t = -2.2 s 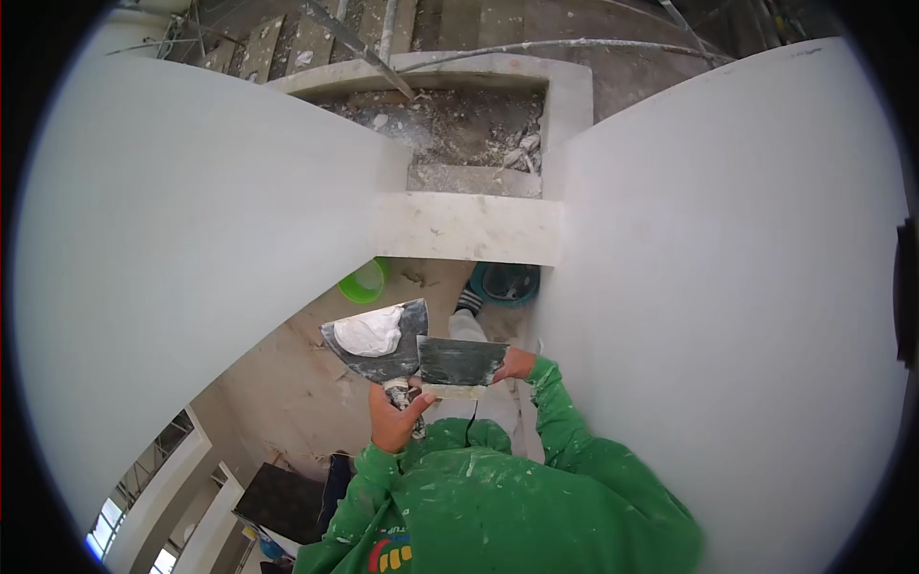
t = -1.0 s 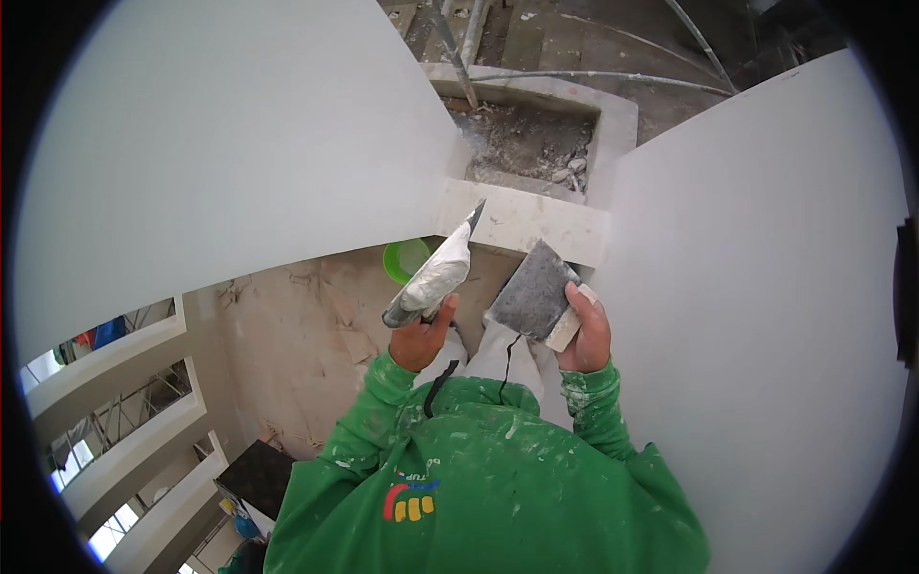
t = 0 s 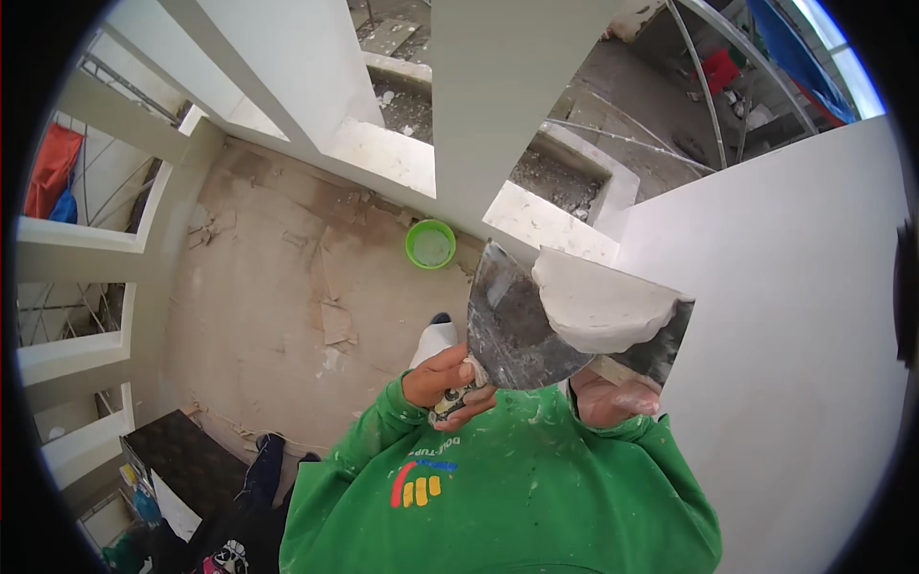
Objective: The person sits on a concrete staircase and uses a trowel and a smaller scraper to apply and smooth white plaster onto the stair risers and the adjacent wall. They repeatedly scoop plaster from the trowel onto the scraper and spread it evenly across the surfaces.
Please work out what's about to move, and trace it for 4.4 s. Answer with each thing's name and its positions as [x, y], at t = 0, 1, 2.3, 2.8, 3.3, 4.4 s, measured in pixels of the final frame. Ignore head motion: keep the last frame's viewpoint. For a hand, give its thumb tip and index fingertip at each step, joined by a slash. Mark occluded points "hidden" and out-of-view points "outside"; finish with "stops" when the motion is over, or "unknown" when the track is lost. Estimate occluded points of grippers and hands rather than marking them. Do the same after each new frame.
wide putty knife with handle: [510, 337] [384, 302] [283, 30] [310, 3] outside outside
small rectangular scraper: [639, 333] [433, 261] outside outside outside [420, 22]
left hand: [460, 366]/[499, 361] [355, 342]/[361, 344] [269, 42]/[274, 46] [298, 16]/[300, 22] outside outside
right hand: [653, 402]/[620, 301] [402, 223]/[388, 257] outside outside outside/[366, 2] [424, 22]/[434, 18]

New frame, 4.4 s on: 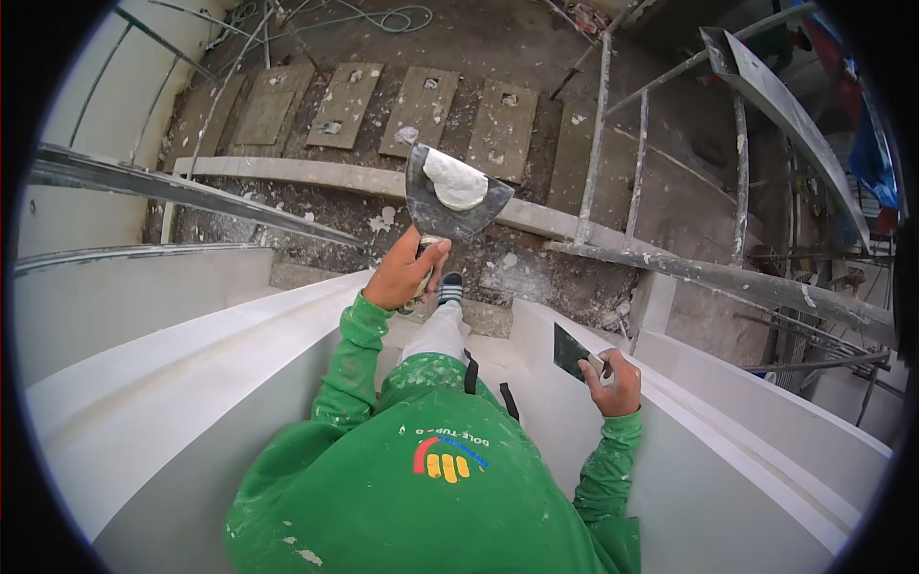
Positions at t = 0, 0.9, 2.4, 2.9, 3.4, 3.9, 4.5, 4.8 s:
wide putty knife with handle: [451, 201] [383, 149] [317, 176] [333, 201] [443, 228] [557, 296] [534, 267] [510, 260]
small rectangular scraper: [576, 356] [561, 156] hidden hidden hidden [428, 208] [485, 267] [497, 265]
left hand: [447, 243]/[444, 247] [406, 177]/[408, 183] [344, 143]/[354, 153] [351, 146]/[368, 156] [457, 177]/[450, 196] [570, 257]/[563, 266] [534, 239]/[531, 243] [512, 237]/[508, 245]
right hand: [586, 366]/[604, 364] [580, 150]/[591, 151] [386, 67]/[377, 71] [316, 139]/[318, 149] [370, 199]/[363, 202] [421, 203]/[411, 204] [470, 269]/[469, 268] [487, 273]/[488, 272]

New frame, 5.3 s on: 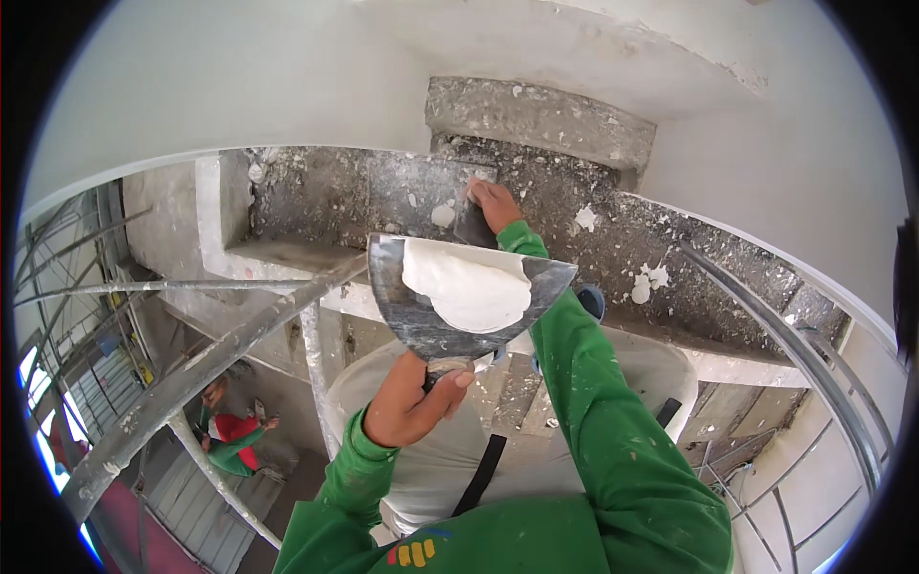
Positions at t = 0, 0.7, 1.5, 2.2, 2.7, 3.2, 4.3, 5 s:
wide putty knife with handle: [459, 307] [303, 332] [293, 349] [320, 329] [324, 322] [320, 318] [304, 365] [304, 328]
small rectangular scraper: [468, 194] [385, 186] [351, 239] [310, 220] [401, 218] [417, 141] [402, 150] [488, 101]
left hand: [460, 377]/[463, 354] [337, 388]/[320, 362] [330, 399]/[309, 372] [357, 384]/[339, 357] [364, 379]/[343, 348] [362, 378]/[343, 345] [339, 422]/[320, 388] [328, 379]/[313, 348]
right hand: [472, 185]/[465, 194] [386, 166]/[405, 125] [349, 191]/[365, 137] [315, 182]/[317, 119] [394, 189]/[403, 151] [396, 89]/[393, 58] [402, 112]/[405, 108] [507, 85]/[501, 83]

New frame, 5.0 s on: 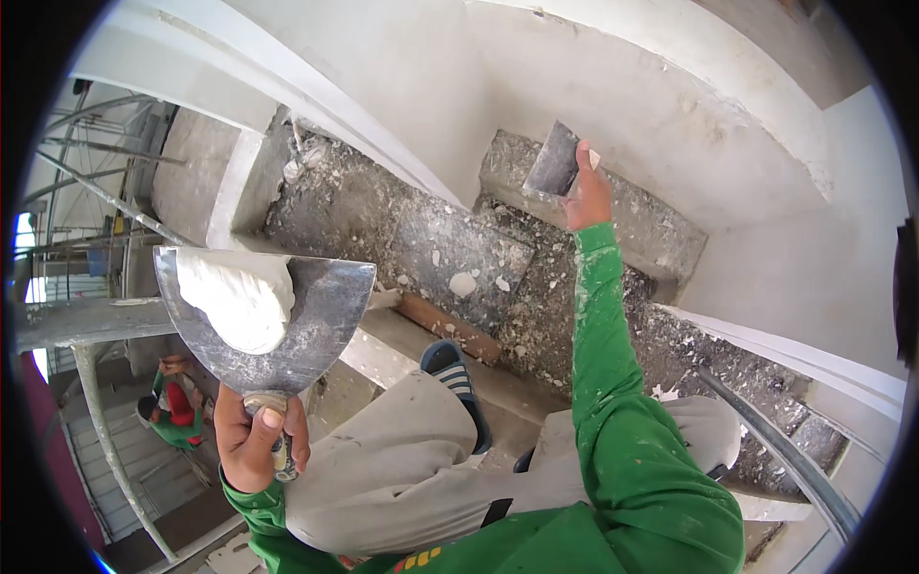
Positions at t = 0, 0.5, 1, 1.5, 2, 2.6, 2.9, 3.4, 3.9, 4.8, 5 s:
wide putty knife with handle: [264, 327] [323, 272] [308, 273] [329, 316] [333, 296] [357, 264] [242, 290] [323, 303] [311, 312] [321, 302] [325, 301]
small rectangular scraper: [557, 161] [461, 152] [378, 251] [475, 181] [473, 206] [452, 206] [476, 214] [512, 156] [506, 150] [456, 59] [437, 24]
left hand: [269, 406]/[267, 359] [350, 341]/[344, 312] [348, 346]/[337, 319] [299, 368]/[333, 329] [335, 361]/[346, 317] [371, 344]/[364, 324] [292, 346]/[273, 308] [340, 357]/[333, 329] [329, 360]/[322, 341] [337, 359]/[332, 334] [341, 356]/[336, 331]
right hand: [583, 147]/[575, 147] [481, 174]/[469, 149] [406, 283]/[371, 276] [504, 201]/[477, 177] [510, 238]/[469, 217] [475, 263]/[438, 270] [492, 232]/[478, 206] [523, 174]/[523, 145] [503, 162]/[513, 137] [452, 27]/[455, 35] [441, 12]/[448, 0]

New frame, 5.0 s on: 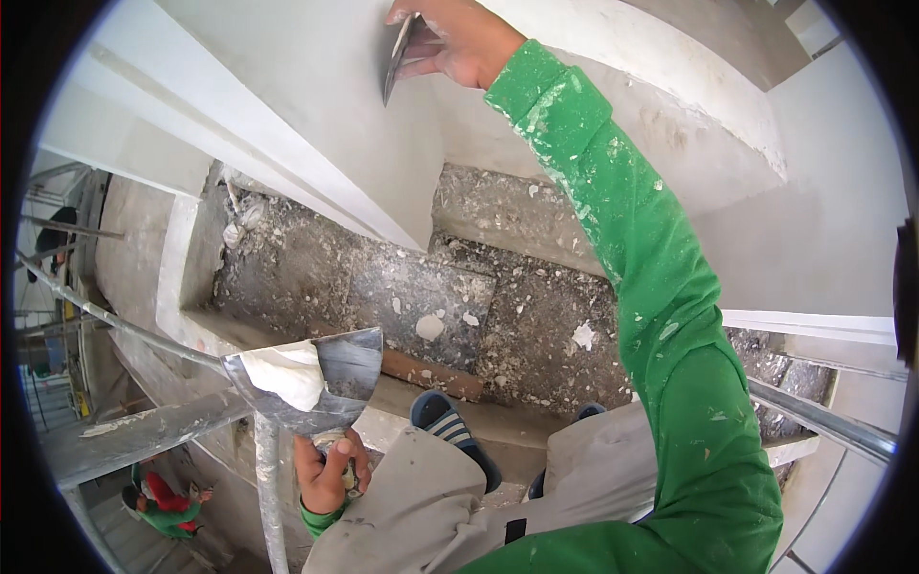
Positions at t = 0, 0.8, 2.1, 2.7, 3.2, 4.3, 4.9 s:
wide putty knife with handle: [312, 385] [288, 409] [401, 453] [319, 340] [238, 394] [242, 416] [252, 400]
small rectangular scraper: [398, 55] [455, 184] [390, 413] [401, 330] [494, 173] [450, 180] [433, 135]
left hand: [345, 441]/[332, 414] [326, 458]/[312, 431] [353, 468]/[388, 424] [383, 412]/[367, 388] [289, 455]/[269, 429] [284, 460]/[275, 447] [292, 452]/[284, 436]
right hand: [405, 40]/[407, 27] [456, 174]/[458, 170] [455, 393]/[395, 379] [435, 363]/[396, 367] [502, 171]/[494, 164] [452, 165]/[455, 162] [436, 110]/[436, 112]

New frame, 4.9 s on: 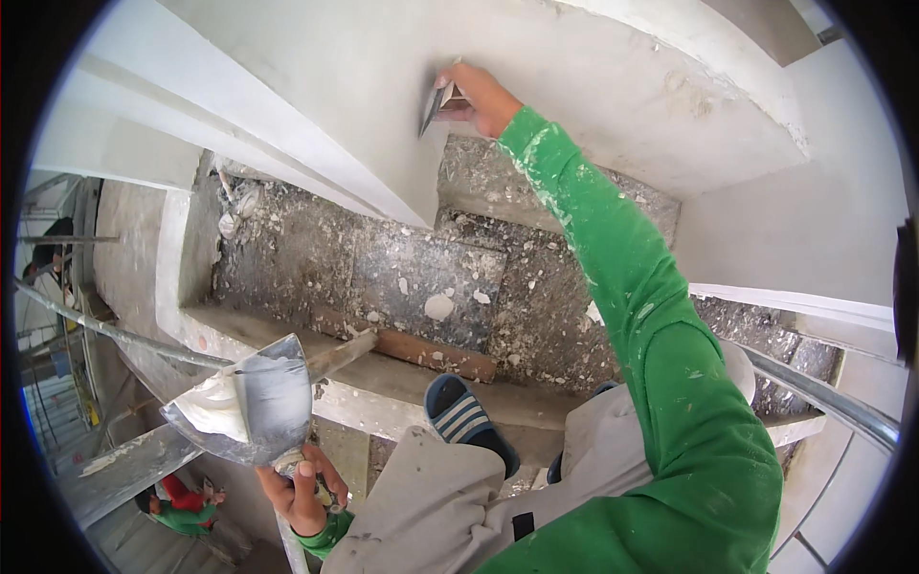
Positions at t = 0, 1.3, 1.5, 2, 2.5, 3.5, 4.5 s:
wide putty knife with handle: [254, 409] [331, 433] [304, 449] [289, 451] [299, 419] [280, 455] [313, 411]
small rectangular scraper: [435, 103] [496, 172] [466, 160] [451, 145] [420, 64] [454, 153] [466, 39]
left hand: [303, 461]/[292, 444] [331, 489]/[320, 429] [321, 500]/[303, 444] [305, 502]/[280, 450] [311, 477]/[300, 424] [305, 509]/[279, 458] [329, 473]/[319, 419]
right hand: [438, 77]/[437, 80] [490, 163]/[493, 156] [466, 148]/[470, 145] [452, 131]/[451, 128] [422, 27]/[416, 37] [454, 138]/[455, 137] [486, 25]/[477, 24]

